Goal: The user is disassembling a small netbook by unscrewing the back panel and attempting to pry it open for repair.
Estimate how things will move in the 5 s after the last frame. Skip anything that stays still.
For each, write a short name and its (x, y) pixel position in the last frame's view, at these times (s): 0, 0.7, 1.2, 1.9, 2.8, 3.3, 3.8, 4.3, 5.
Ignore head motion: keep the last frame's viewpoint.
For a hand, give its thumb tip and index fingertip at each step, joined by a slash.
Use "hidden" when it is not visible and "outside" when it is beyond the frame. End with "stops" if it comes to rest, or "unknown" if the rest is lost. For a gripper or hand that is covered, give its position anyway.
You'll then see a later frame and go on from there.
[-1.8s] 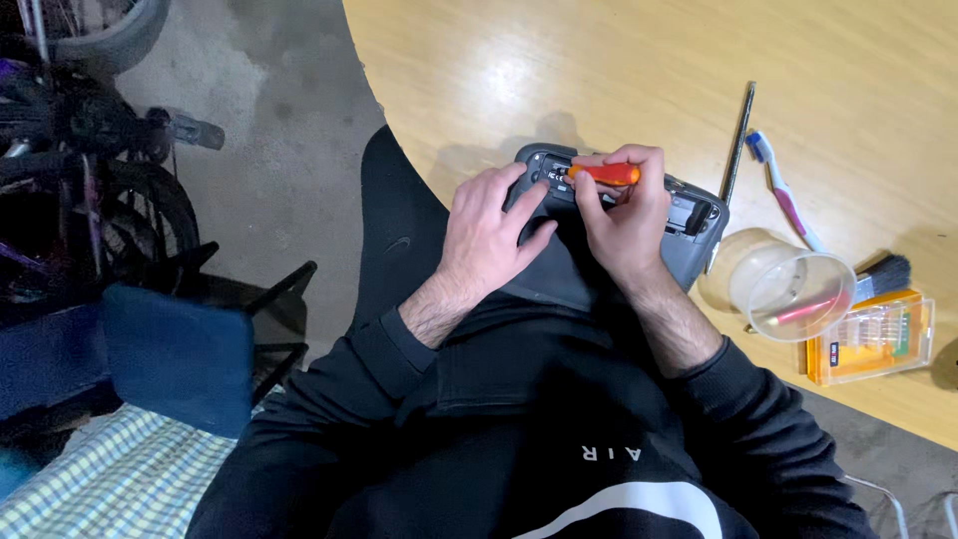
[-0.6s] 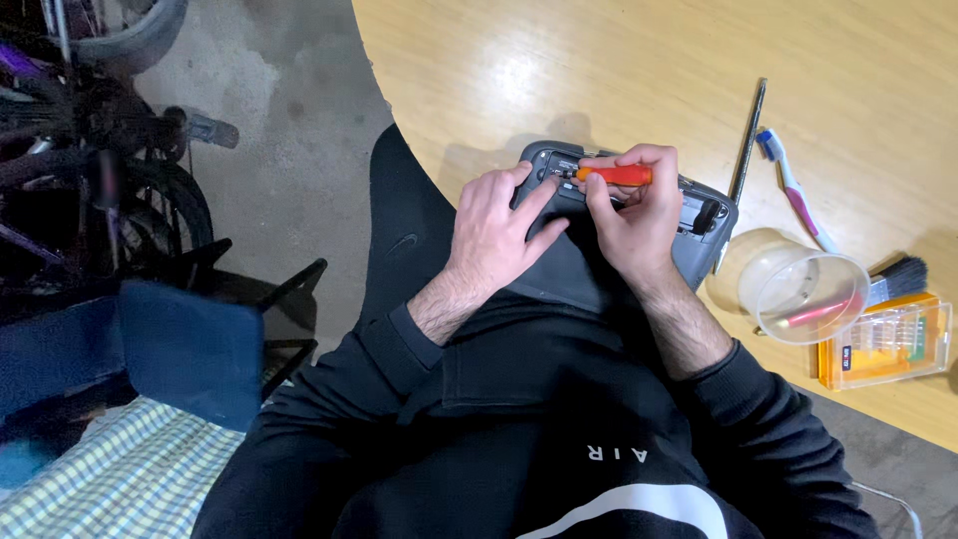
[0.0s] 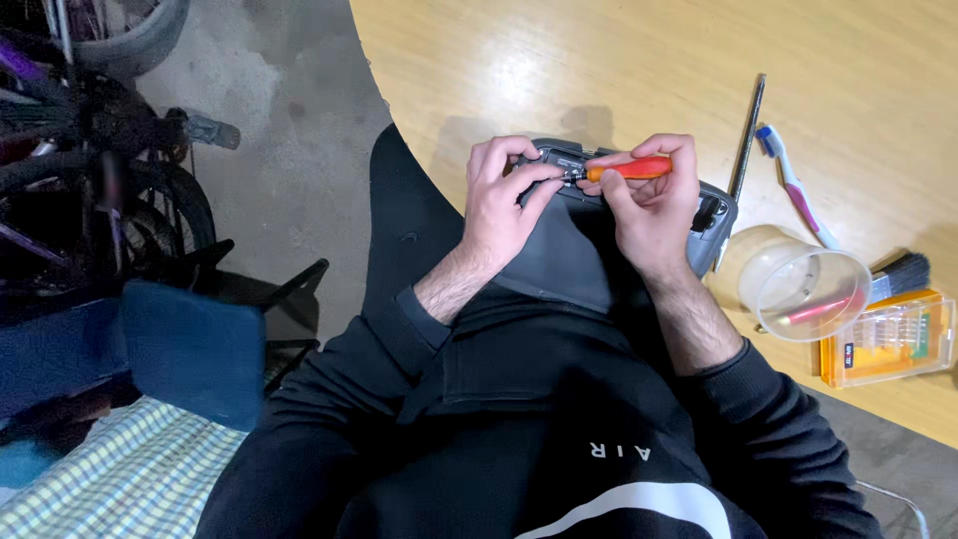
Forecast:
orange-handled screwdriver: (621, 171) (618, 167) (605, 167) (596, 174) (554, 171) stops
left hand: (559, 177)/(559, 172) (556, 195)/(541, 186) (552, 202)/(551, 181) (553, 205)/(547, 176) (552, 209)/(542, 174) stops
right hand: (605, 167)/(640, 151) (604, 165)/(633, 153) (592, 165)/(616, 155) (576, 172)/(595, 167) (563, 168)/(570, 164) (552, 166)/(564, 156) (559, 157)/(584, 163) (557, 169)/(584, 162) (558, 151)/(588, 150)

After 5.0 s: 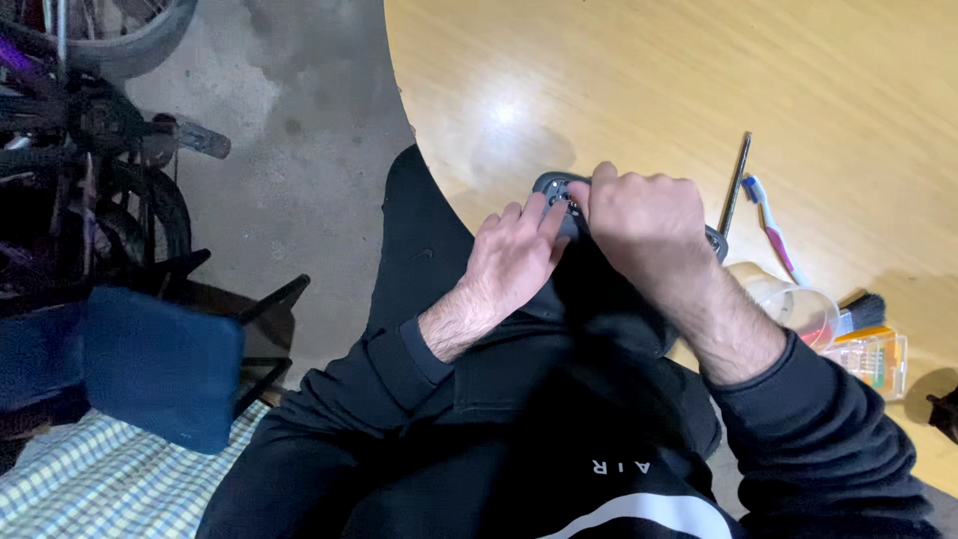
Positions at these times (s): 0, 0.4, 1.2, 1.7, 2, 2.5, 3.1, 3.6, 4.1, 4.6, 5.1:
orange-handled screwdriver: (578, 198) (578, 197) hidden hidden (581, 198) (584, 203) (584, 202) (629, 263) (842, 405) (859, 363) (858, 361)
dark gray netbook: (603, 265) (604, 265) (606, 267) (608, 265) (609, 263) (609, 265) (614, 264) (628, 272) (681, 265) stops
left hand: (564, 239)/(558, 205) (567, 241)/(560, 203) (565, 244)/(561, 207) (567, 241)/(561, 210) (570, 239)/(564, 207) (568, 242)/(564, 211) (572, 239)/(565, 207) (571, 246)/(570, 207) (614, 342)/(663, 286) (622, 339)/(676, 272) (632, 328)/(684, 258)
right hand: (586, 186)/(611, 188) (583, 198)/(603, 174) (586, 196)/(613, 187) (590, 186)/(615, 188) (591, 187)/(612, 195) (595, 205)/(612, 179) (588, 198)/(612, 203) (626, 265)/(639, 254) (835, 397)/(836, 388) (851, 356)/(860, 354) (851, 357)/(857, 354)

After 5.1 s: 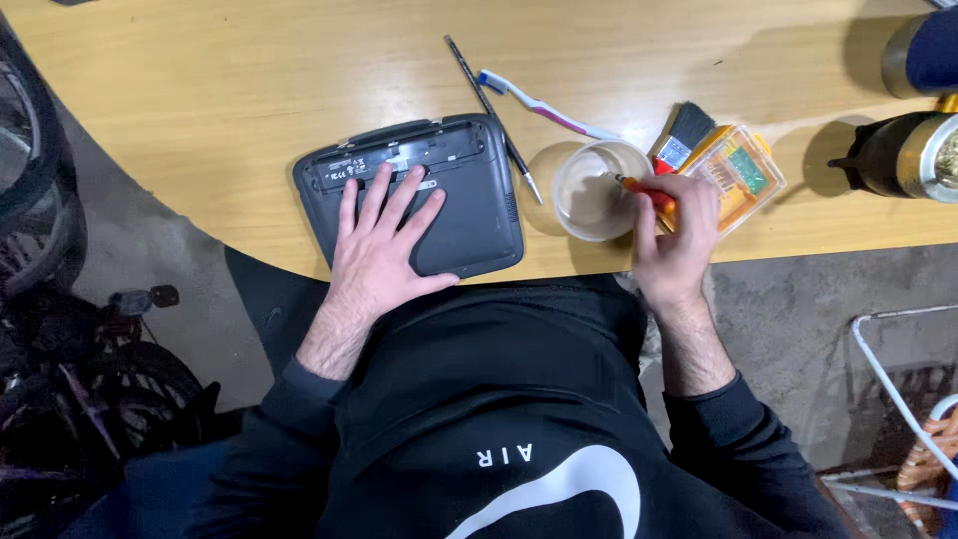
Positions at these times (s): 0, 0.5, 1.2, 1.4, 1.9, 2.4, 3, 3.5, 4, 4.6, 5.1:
orange-handled screwdriver: (648, 193) (583, 278) (567, 263) (565, 263) (566, 263) (565, 262) (566, 262) (539, 263) (528, 266) (514, 270) (516, 267)
left hand: (456, 279)/(444, 194) (471, 275)/(467, 208) (505, 266)/(502, 223) (504, 266)/(501, 229) (496, 265)/(513, 259) (497, 265)/(512, 259) (500, 266)/(514, 258) (498, 264)/(508, 257) (499, 266)/(492, 255) (501, 268)/(489, 243) (485, 277)/(485, 242)
right hand: (640, 193)/(644, 187) (599, 280)/(587, 271) (558, 261)/(571, 256) (557, 263)/(570, 255) (557, 263)/(570, 259) (557, 263)/(571, 258) (559, 263)/(573, 258) (533, 266)/(554, 260) (524, 272)/(550, 272) stops

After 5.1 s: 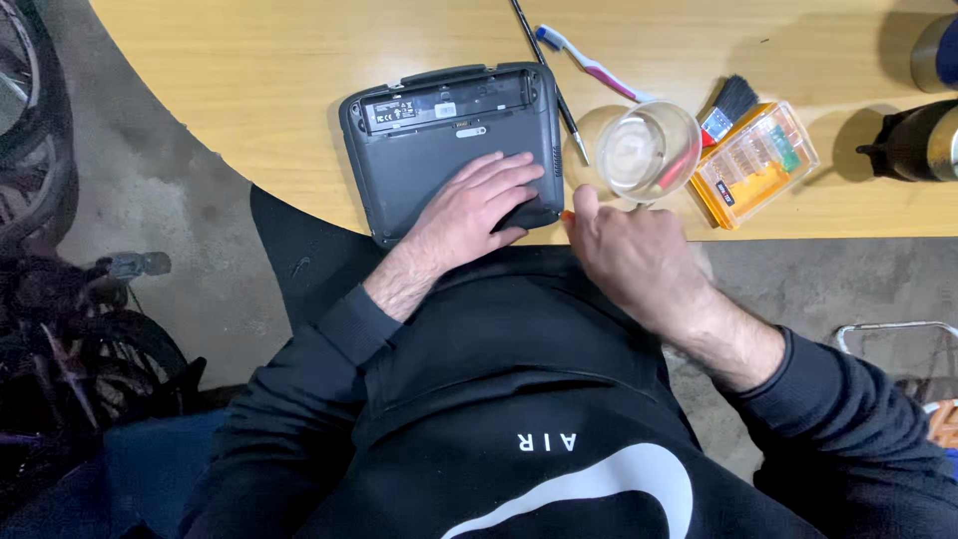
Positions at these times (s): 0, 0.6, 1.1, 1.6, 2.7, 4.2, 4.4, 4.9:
orange-handled screwdriver: (567, 216) (568, 218) (569, 220) (567, 217) (566, 215) (693, 151) (684, 141) (702, 144)
left hand: (527, 231)/(534, 192) (530, 232)/(538, 182) (530, 232)/(538, 183) (527, 233)/(536, 184) (527, 231)/(533, 182) (543, 209)/(550, 171) (502, 185)/(507, 165) (373, 216)/(360, 201)
right hand: (573, 226)/(596, 222) (576, 221)/(595, 230) (573, 227)/(593, 225) (562, 226)/(590, 206) (562, 223)/(590, 205) (681, 151)/(695, 144) (675, 140)/(687, 134) (693, 144)/(698, 138)

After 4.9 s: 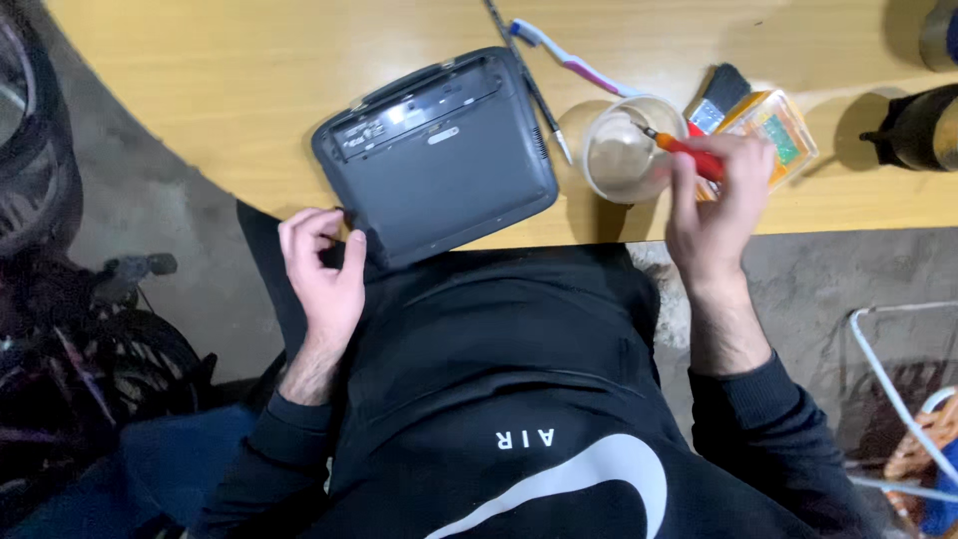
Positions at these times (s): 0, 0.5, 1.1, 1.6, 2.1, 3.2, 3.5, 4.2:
orange-handled screwdriver: (684, 151) (501, 222) (421, 231) (422, 220) (394, 214) (392, 216) (388, 220) (382, 225)
left hand: (354, 231)/(338, 217) (396, 275)/(341, 209) (376, 262)/(348, 234) (369, 255)/(361, 253) (369, 254)/(362, 254) (369, 256)/(342, 222) stops
right hand: (674, 152)/(681, 145) (505, 220)/(505, 206) (429, 231)/(422, 220) (428, 227)/(427, 193) (390, 211)/(390, 202) (385, 223)/(391, 204) (379, 229)/(385, 211) (374, 230)/(382, 212)

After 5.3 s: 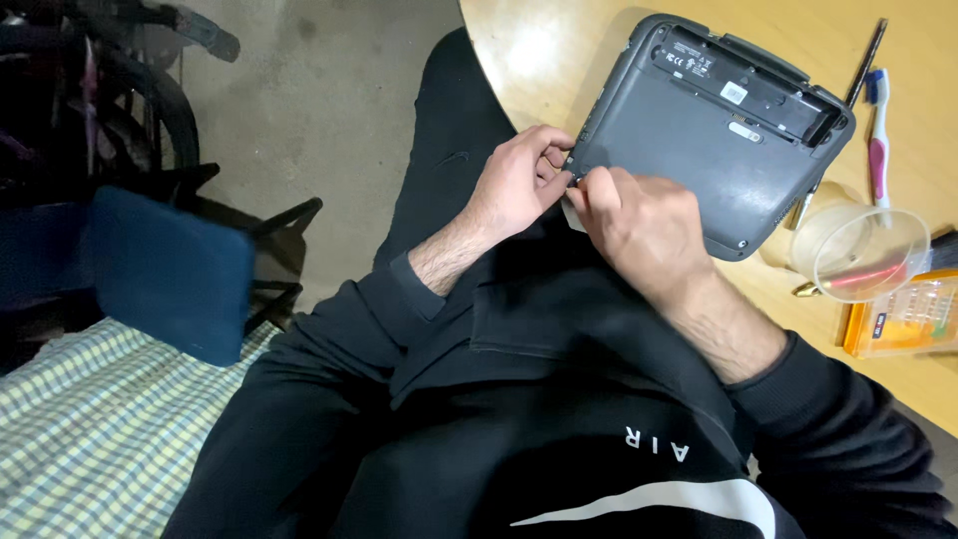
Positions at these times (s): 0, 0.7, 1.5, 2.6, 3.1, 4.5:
right hand: (577, 187)/(604, 198) (597, 201)/(624, 186) (578, 198)/(616, 193) (586, 167)/(624, 186) (578, 182)/(606, 189) (587, 183)/(603, 182)

